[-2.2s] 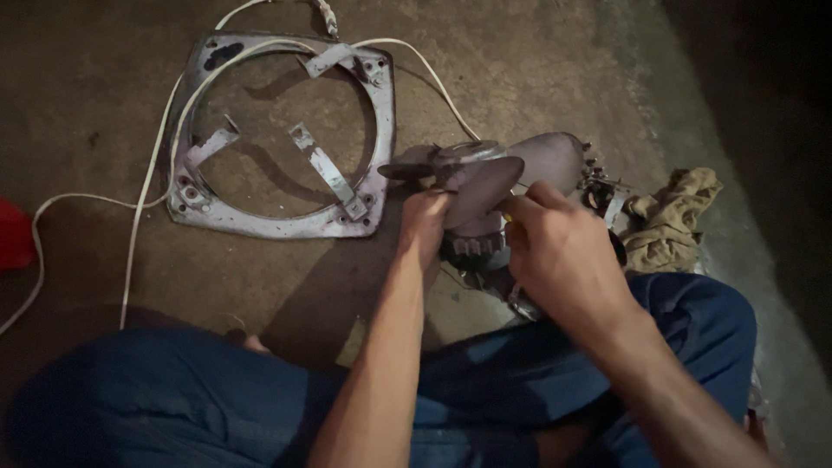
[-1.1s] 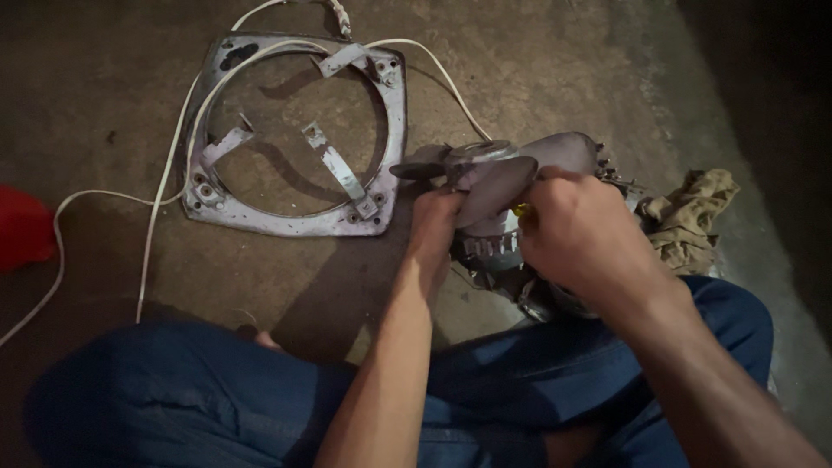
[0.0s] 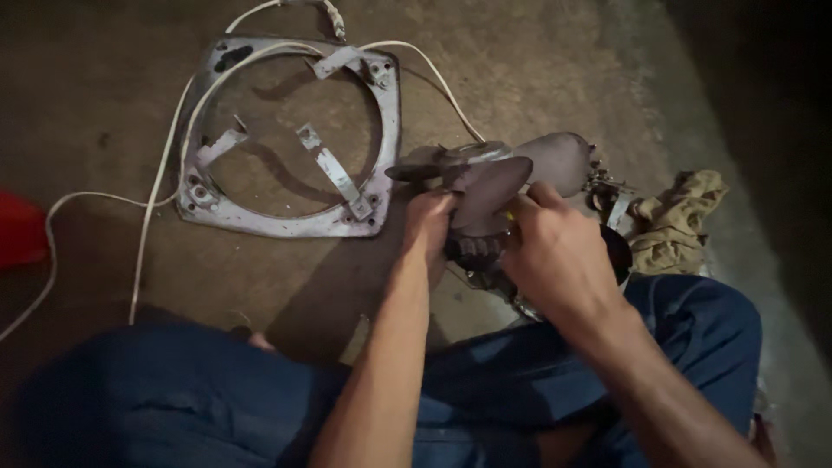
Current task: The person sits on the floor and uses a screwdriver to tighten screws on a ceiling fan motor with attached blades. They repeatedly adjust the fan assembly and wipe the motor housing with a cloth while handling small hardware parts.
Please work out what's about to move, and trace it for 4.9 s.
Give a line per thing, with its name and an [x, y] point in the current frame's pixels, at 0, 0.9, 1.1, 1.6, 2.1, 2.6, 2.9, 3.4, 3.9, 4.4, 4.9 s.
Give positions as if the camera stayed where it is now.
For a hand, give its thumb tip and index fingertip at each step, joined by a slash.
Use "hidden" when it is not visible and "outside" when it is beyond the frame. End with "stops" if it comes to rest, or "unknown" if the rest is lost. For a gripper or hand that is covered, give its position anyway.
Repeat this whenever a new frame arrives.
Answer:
yellow-handled screwdriver: [511, 221] [506, 220] [507, 221] [515, 211] [516, 211] [514, 221] [514, 217] [514, 214] [554, 240] [562, 222] [554, 181]
left hand: [458, 196]/[466, 197] [454, 201]/[467, 196] [455, 195]/[467, 194] [457, 202]/[473, 192] [457, 199]/[473, 185] [457, 200]/[468, 199] [457, 200]/[467, 199] [455, 201]/[469, 194] [460, 199]/[465, 196] [465, 190]/[469, 182] [465, 190]/[469, 180]
right hand: [511, 238]/[506, 204] [514, 232]/[500, 202] [514, 237]/[500, 203] [522, 225]/[529, 218] [523, 223]/[531, 216] [521, 232]/[502, 202] [525, 231]/[503, 204] [512, 230]/[512, 216] [552, 253]/[543, 225] [562, 234]/[562, 209] [516, 187]/[510, 176]

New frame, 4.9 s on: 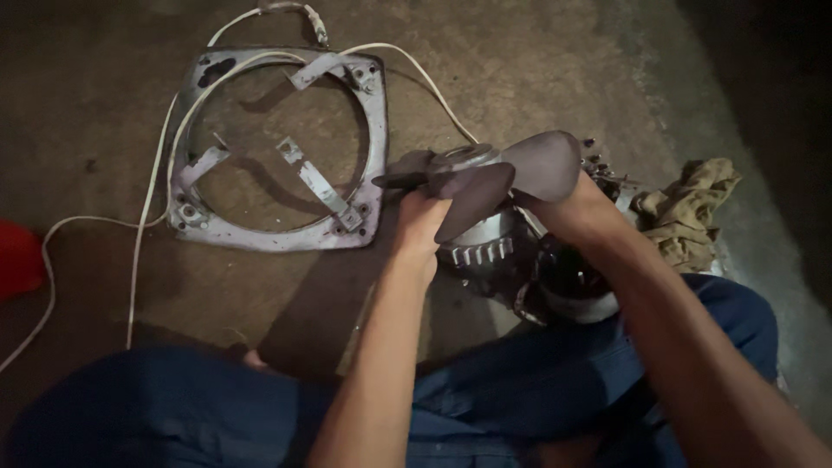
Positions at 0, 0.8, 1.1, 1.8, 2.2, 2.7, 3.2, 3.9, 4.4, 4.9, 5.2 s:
yellow-handled screwdriver: [544, 182] [532, 131] stops
left hand: [457, 190]/[462, 179] [444, 196]/[453, 187] [448, 198]/[452, 182] [451, 202]/[457, 194] [453, 199]/[449, 189] [453, 191]/[457, 182] [452, 201]/[453, 196] [443, 193]/[449, 182] [450, 194]/[451, 180] [447, 196]/[450, 184] [445, 202]/[449, 204]
right hand: [505, 187]/[500, 175] [491, 185]/[492, 181] [479, 197]/[472, 197] [476, 195]/[472, 205] [480, 195]/[470, 204] [479, 192]/[465, 201] [489, 182]/[469, 196] [477, 196]/[463, 200] [479, 188]/[468, 200] [485, 192]/[472, 196] [497, 195]/[483, 189]

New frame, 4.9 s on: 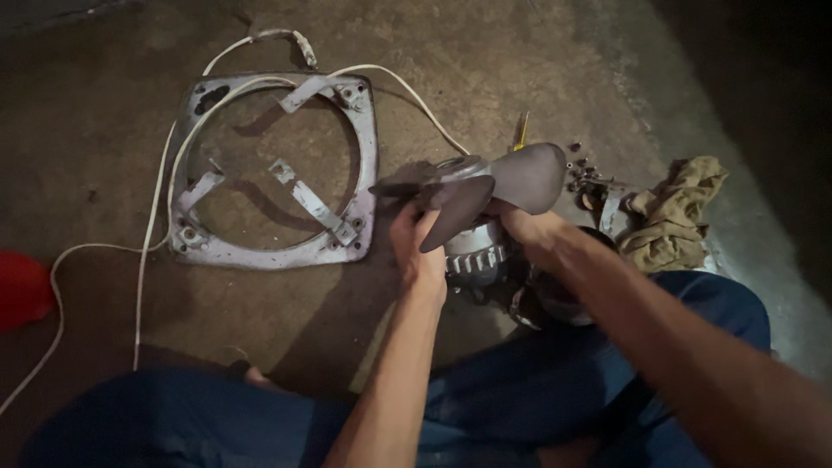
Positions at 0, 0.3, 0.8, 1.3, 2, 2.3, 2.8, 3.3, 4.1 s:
small metal bolt: hidden hidden [516, 234] [467, 314] [451, 300] [450, 305] [449, 308] [453, 308] [450, 322]
left hand: [440, 204]/[443, 192] [438, 210]/[443, 211] [444, 248]/[435, 238] [482, 338]/[465, 283] [427, 236]/[429, 227] [440, 210]/[454, 203] [473, 195]/[459, 192] [403, 237]/[409, 230] [443, 317]/[440, 313]
right hand: [477, 198]/[464, 203] [488, 201]/[475, 196] [521, 222]/[511, 230] [492, 305]/[467, 316] [462, 314]/[446, 305] [459, 319]/[447, 309] [457, 319]/[450, 313] [460, 323]/[451, 315] [461, 343]/[459, 321]

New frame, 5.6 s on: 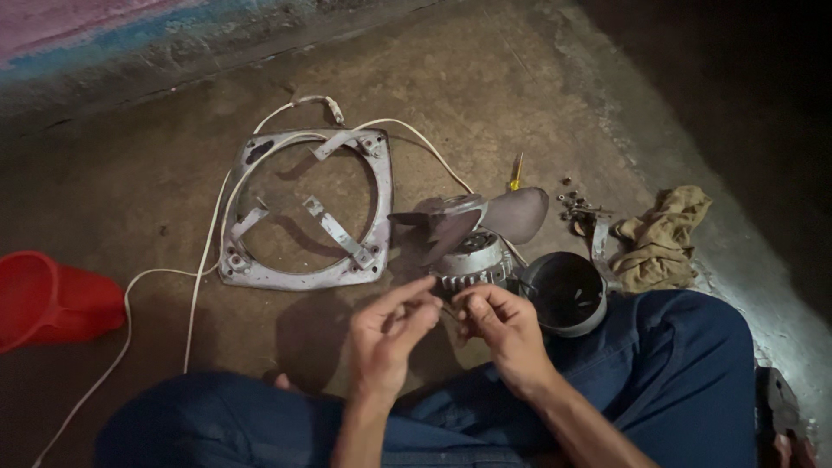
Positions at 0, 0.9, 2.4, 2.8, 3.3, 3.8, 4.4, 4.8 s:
left hand: [428, 310]/[430, 283] [428, 295]/[439, 290] [445, 306]/[449, 295] [452, 309]/[447, 305] [460, 313]/[439, 298] [460, 312]/[442, 307] [440, 303]/[445, 294] [448, 307]/[439, 291]
right hand: [473, 299]/[457, 306] [481, 300]/[448, 305] [466, 302]/[458, 296] [468, 301]/[454, 301] [481, 293]/[451, 307] [492, 287]/[457, 308] [494, 284]/[458, 294] [463, 303]/[453, 299]

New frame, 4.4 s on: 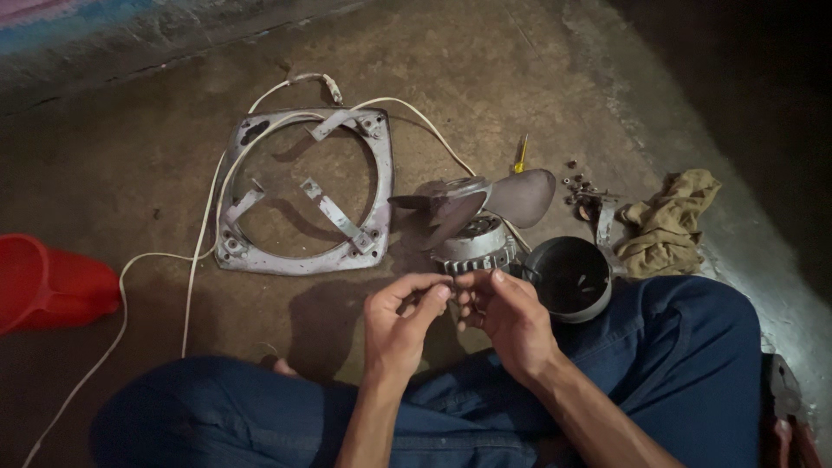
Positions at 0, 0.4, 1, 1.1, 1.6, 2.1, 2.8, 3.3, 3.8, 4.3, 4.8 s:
small dark clump of debris: hidden hidden hidden hidden hidden hidden [194, 204] [177, 209] [160, 213] stops
left hand: [444, 291]/[449, 282] [452, 295]/[443, 278] [457, 295]/[456, 282] [450, 290]/[452, 283] [455, 296]/[453, 276] [447, 289]/[452, 279] [194, 207]/[195, 181] [168, 179]/[137, 130] [395, 245]/[395, 236] [456, 230]/[449, 228] [454, 215]/[456, 212]
right hand: [500, 271]/[462, 282] [468, 290]/[457, 287] [475, 280]/[464, 294] [483, 279]/[463, 300] [471, 288]/[458, 290] [480, 283]/[465, 292] [476, 293]/[461, 296] [474, 292]/[459, 293] [473, 297]/[459, 296] [470, 305]/[459, 303] [510, 240]/[514, 222]

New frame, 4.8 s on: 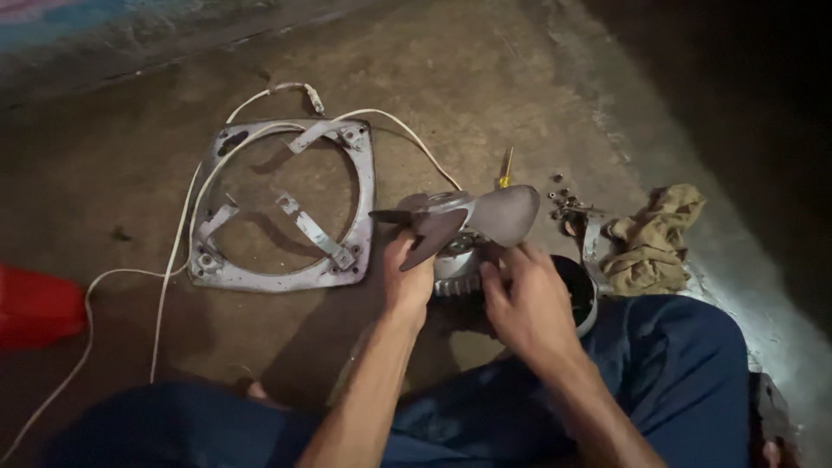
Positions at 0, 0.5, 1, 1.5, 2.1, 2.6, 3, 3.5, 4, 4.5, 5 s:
left hand: [433, 237]/[435, 233] [436, 227]/[444, 217] [432, 232]/[441, 231] [430, 230]/[433, 229] [443, 225]/[452, 218] [438, 232]/[453, 232] [439, 233]/[446, 229] [431, 222]/[439, 222] [429, 240]/[430, 240] stops
right hand: [489, 267]/[493, 248] [450, 236]/[455, 226] [453, 227]/[453, 232] [461, 235]/[458, 235] [481, 244]/[483, 239] [455, 233]/[456, 222] [458, 228]/[463, 227] [470, 224]/[462, 227] [457, 235]/[459, 230] [470, 239]/[459, 238] [477, 229]/[464, 229]

